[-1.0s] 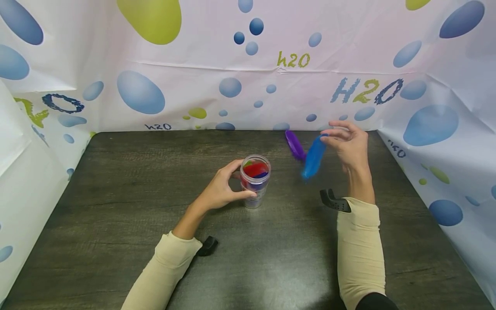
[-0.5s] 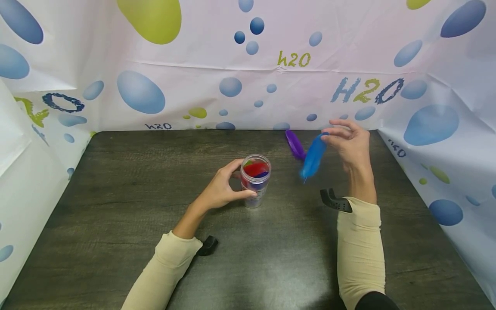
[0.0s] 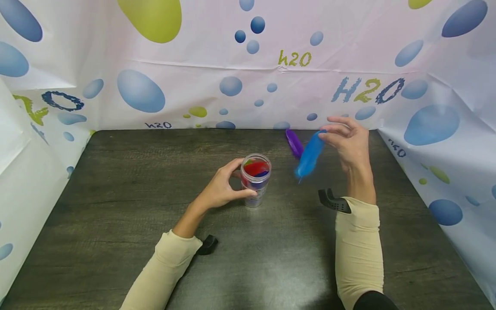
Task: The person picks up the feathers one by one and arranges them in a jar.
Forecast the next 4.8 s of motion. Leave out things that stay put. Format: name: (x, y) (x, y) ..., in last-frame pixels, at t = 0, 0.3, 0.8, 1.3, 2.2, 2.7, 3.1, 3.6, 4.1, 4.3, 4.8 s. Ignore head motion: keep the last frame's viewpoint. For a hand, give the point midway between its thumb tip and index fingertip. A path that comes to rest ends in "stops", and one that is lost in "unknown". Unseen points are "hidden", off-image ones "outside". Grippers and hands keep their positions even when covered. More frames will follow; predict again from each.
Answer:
light blue feather: (310, 157) (305, 157) (301, 157) (298, 155) (278, 147) (273, 143) (271, 142) (269, 149) (267, 154) (267, 156) (264, 163)
right hand: (323, 125) (318, 125) (314, 124) (313, 120) (295, 110) (289, 106) (287, 104) (281, 110) (278, 117) (277, 119) (272, 127)

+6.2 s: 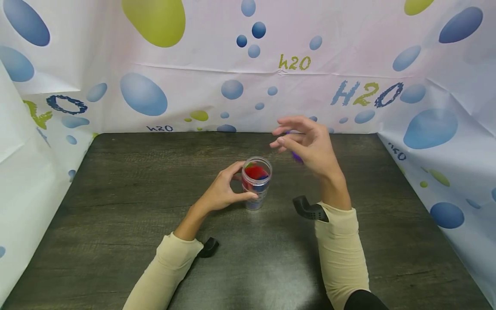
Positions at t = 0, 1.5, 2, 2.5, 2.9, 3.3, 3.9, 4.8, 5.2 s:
right hand: (278, 132) (293, 138) (292, 137) (290, 137) (291, 139) (292, 137) (294, 131) (305, 128) (306, 128)

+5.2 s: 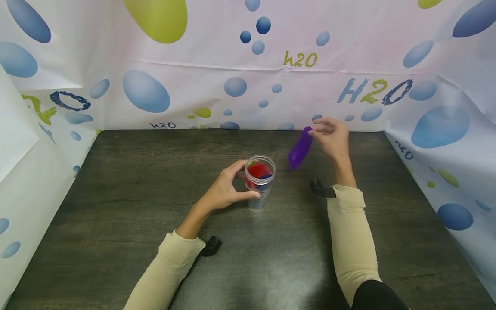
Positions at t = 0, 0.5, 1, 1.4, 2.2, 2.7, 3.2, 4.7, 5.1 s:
purple feather: (301, 149) (301, 150) (303, 146) (300, 144) (283, 147) (277, 150) (273, 154) (262, 173) (262, 173)
right hand: (311, 127) (314, 127) (317, 118) (317, 114) (301, 115) (295, 119) (288, 123) (260, 158) (261, 159)

